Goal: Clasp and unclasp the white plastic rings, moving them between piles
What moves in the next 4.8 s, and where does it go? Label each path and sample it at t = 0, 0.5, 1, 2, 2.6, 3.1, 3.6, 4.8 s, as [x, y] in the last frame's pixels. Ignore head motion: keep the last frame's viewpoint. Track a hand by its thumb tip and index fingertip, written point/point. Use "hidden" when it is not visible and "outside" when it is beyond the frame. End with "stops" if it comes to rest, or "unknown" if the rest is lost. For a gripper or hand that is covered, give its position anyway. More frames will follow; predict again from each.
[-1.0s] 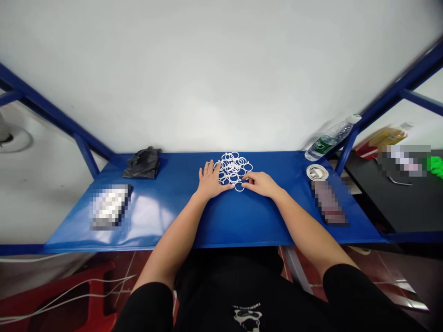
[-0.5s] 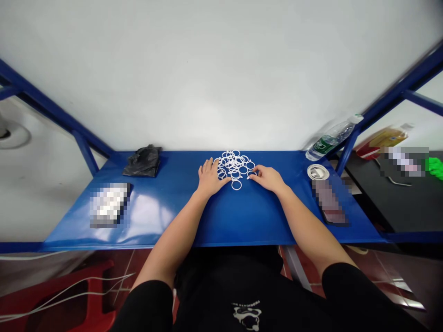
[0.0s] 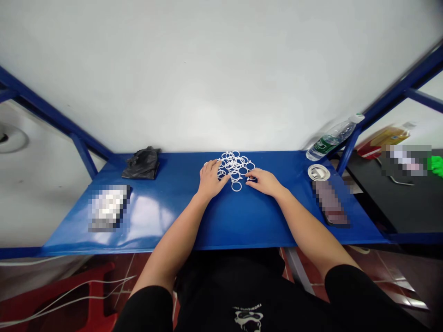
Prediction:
white plastic ring: [237, 186] [239, 183] [240, 190] [248, 181] [256, 177] [254, 176] hidden hidden
left hand: [228, 175]/[222, 162] [242, 185]/[245, 177] [239, 184]/[238, 186] [241, 185]/[239, 179] [234, 184]/[233, 180] [232, 179]/[232, 181] [238, 185]/[239, 176] [241, 185]/[241, 177]
right hand: [247, 182]/[245, 177] [243, 183]/[244, 184] [243, 185]/[242, 186] [255, 178]/[248, 179] [263, 176]/[256, 179] [254, 177]/[250, 175] [247, 180]/[243, 176] [248, 182]/[246, 182]

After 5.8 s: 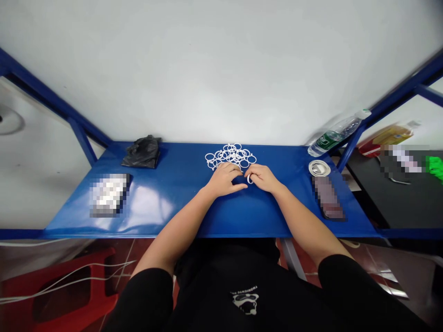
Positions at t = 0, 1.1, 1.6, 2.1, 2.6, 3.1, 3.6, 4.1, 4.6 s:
white plastic ring: hidden hidden hidden [259, 171] [264, 169] [271, 167] [276, 164] stops
white plastic ring: [250, 179] [249, 174] [253, 174] [265, 175] [265, 174] [269, 172] [272, 169] stops
white plastic ring: hidden [234, 173] [234, 173] [234, 173] [234, 173] [234, 174] [239, 170] [242, 175] [243, 177]
left hand: [246, 185]/[243, 177] [235, 169]/[234, 171] [236, 169]/[233, 172] [237, 170]/[234, 173] [237, 171]/[235, 174] [238, 172]/[236, 174] [240, 173]/[239, 175] [237, 170]/[238, 172] [240, 174]/[242, 172]
right hand: [251, 175]/[245, 179] [253, 174]/[245, 176] [258, 171]/[253, 176] [263, 167]/[257, 167] [261, 171]/[263, 167] [268, 172]/[270, 160] [263, 165]/[267, 155] [243, 178]/[237, 174] [245, 175]/[238, 176]

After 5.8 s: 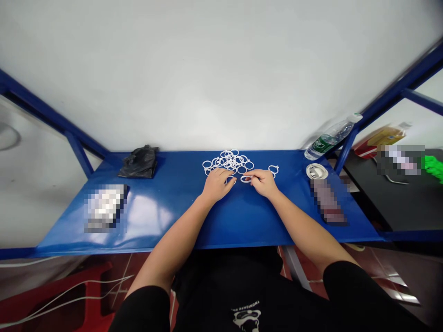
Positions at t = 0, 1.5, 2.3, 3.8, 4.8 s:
white plastic ring: [246, 179] [268, 171] stops
white plastic ring: hidden [238, 179] [239, 179] [235, 186] [244, 187]
left hand: [235, 178]/[235, 174] [234, 175]/[234, 165] [234, 181]/[241, 176] [235, 186]/[236, 168] [239, 187]/[242, 171]
right hand: [253, 178]/[242, 177] [241, 183]/[236, 175] [238, 184]/[234, 178] [240, 186]/[235, 177] [247, 185]/[244, 188]

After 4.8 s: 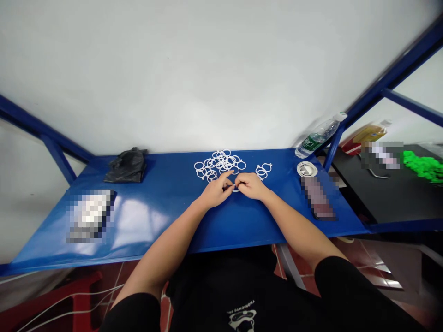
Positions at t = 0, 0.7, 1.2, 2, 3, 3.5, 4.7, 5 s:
white plastic ring: [235, 188] [254, 179] [253, 177] [253, 177] [253, 177] hidden hidden hidden
white plastic ring: [211, 176] [212, 178] [213, 174] [234, 191] [231, 185] [252, 177] [272, 185] [272, 185]
white plastic ring: hidden hidden hidden [196, 176] [196, 176] [197, 175] [232, 182] [234, 183]
left hand: [232, 188]/[235, 171] [213, 174]/[212, 167] [212, 177]/[213, 176] [232, 186]/[232, 188] [232, 185]/[232, 186] [195, 167]/[197, 164] [230, 180]/[227, 182] [232, 182]/[229, 183]
right hand: [239, 185]/[237, 189] [254, 170]/[249, 172] [247, 171]/[243, 168] [236, 187]/[237, 188] [239, 185]/[232, 184] [250, 172]/[245, 176] [235, 183]/[228, 180] [238, 182]/[228, 181]

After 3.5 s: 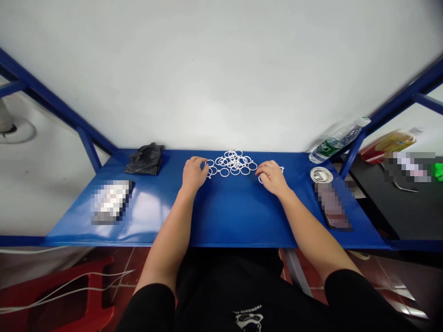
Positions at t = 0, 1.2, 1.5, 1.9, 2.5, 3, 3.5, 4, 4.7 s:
white plastic ring: [263, 178] [284, 187] stops
white plastic ring: [208, 172] [243, 181] [244, 183] [248, 185] [260, 175] hidden hidden hidden hidden
white plastic ring: hidden hidden hidden hidden hidden [230, 177] [244, 177] [239, 183] [246, 184]
left hand: [207, 164]/[209, 162] [241, 180]/[237, 182] [243, 181]/[239, 183] [246, 187]/[242, 185] [235, 182]/[237, 175] [231, 179]/[233, 178] [242, 183]/[246, 183] [240, 177]/[240, 175] [247, 185]/[245, 186]
right hand: [261, 174]/[256, 177] [246, 183]/[239, 179] [248, 182]/[238, 180] [252, 181]/[242, 182] [258, 174]/[252, 175] [255, 171]/[254, 174] [250, 176]/[243, 170] [246, 183]/[245, 183] [252, 184]/[246, 187]

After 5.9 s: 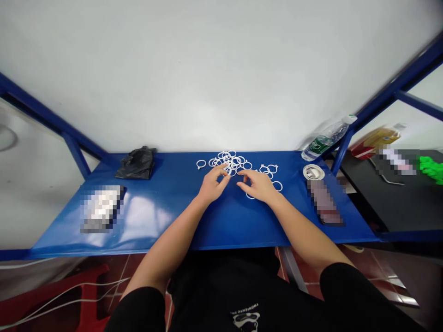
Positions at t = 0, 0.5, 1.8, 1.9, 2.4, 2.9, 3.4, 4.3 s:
white plastic ring: [226, 173] [238, 182] [235, 182] [240, 181] [245, 185] stops
white plastic ring: [201, 163] [201, 163] [201, 163] [201, 163] [198, 165] [221, 175] [219, 173] [232, 184]
left hand: [228, 176]/[228, 177] [237, 182]/[239, 178] [228, 180]/[234, 179] [224, 174]/[228, 172] [204, 168]/[204, 168] [226, 174]/[223, 174] [221, 174]/[224, 174] [228, 185]/[233, 183]
right hand: [238, 184]/[236, 176] [239, 178]/[237, 179] [239, 183]/[237, 184] [243, 179]/[240, 179] [252, 175]/[251, 178] [237, 189]/[236, 189] [240, 181]/[238, 180] [241, 179]/[241, 176]

